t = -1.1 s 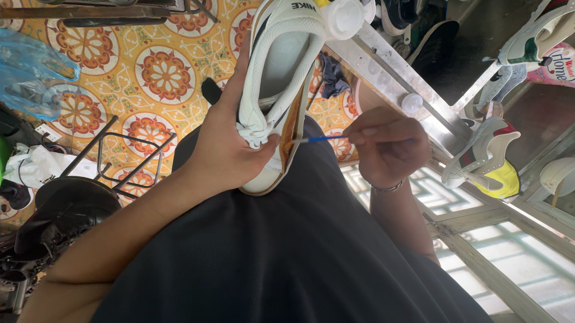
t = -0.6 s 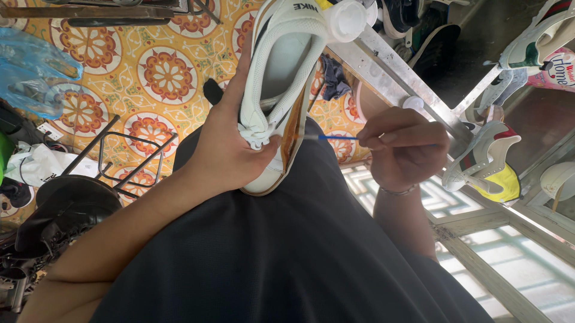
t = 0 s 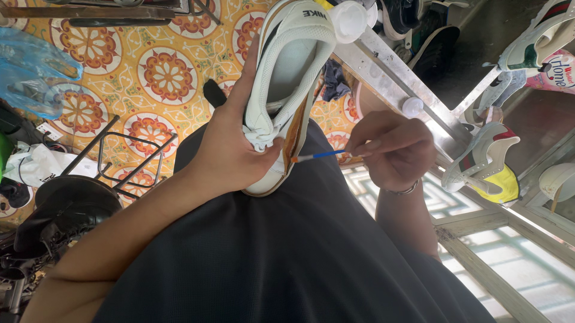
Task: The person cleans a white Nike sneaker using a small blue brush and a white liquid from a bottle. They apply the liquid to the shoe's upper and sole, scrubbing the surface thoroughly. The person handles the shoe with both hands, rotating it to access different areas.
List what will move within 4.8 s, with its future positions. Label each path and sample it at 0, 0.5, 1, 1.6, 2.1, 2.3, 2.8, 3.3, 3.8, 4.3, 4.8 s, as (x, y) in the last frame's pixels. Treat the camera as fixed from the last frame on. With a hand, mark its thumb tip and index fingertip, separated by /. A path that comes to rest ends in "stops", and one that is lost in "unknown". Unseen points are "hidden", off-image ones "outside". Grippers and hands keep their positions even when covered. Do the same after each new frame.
white Nike sneaker: (279, 100) (270, 98) (257, 108) (251, 105) (261, 107) (269, 101) (292, 94) stops
small blue brush: (342, 152) (463, 98) (367, 24) (395, 18) (415, 33) (442, 43) (341, 147) (342, 148) (336, 147) (340, 132) (348, 141)
left hand: (278, 137)/(251, 42) (284, 142)/(249, 54) (283, 162)/(247, 77) (284, 170)/(249, 84) (286, 167)/(263, 93) (282, 159)/(260, 85) (282, 145)/(266, 56) (287, 146)/(266, 60) (287, 147)/(265, 61) (285, 146)/(263, 62) (278, 148)/(262, 63)
right hand: (364, 141)/(376, 141) (457, 81)/(473, 86) (371, 33)/(370, 31) (402, 12)/(413, 14) (440, 26)/(445, 33) (461, 37)/(466, 45) (362, 138)/(377, 130) (361, 140)/(375, 136) (358, 136)/(369, 129) (357, 128)/(367, 125) (368, 133)/(377, 133)

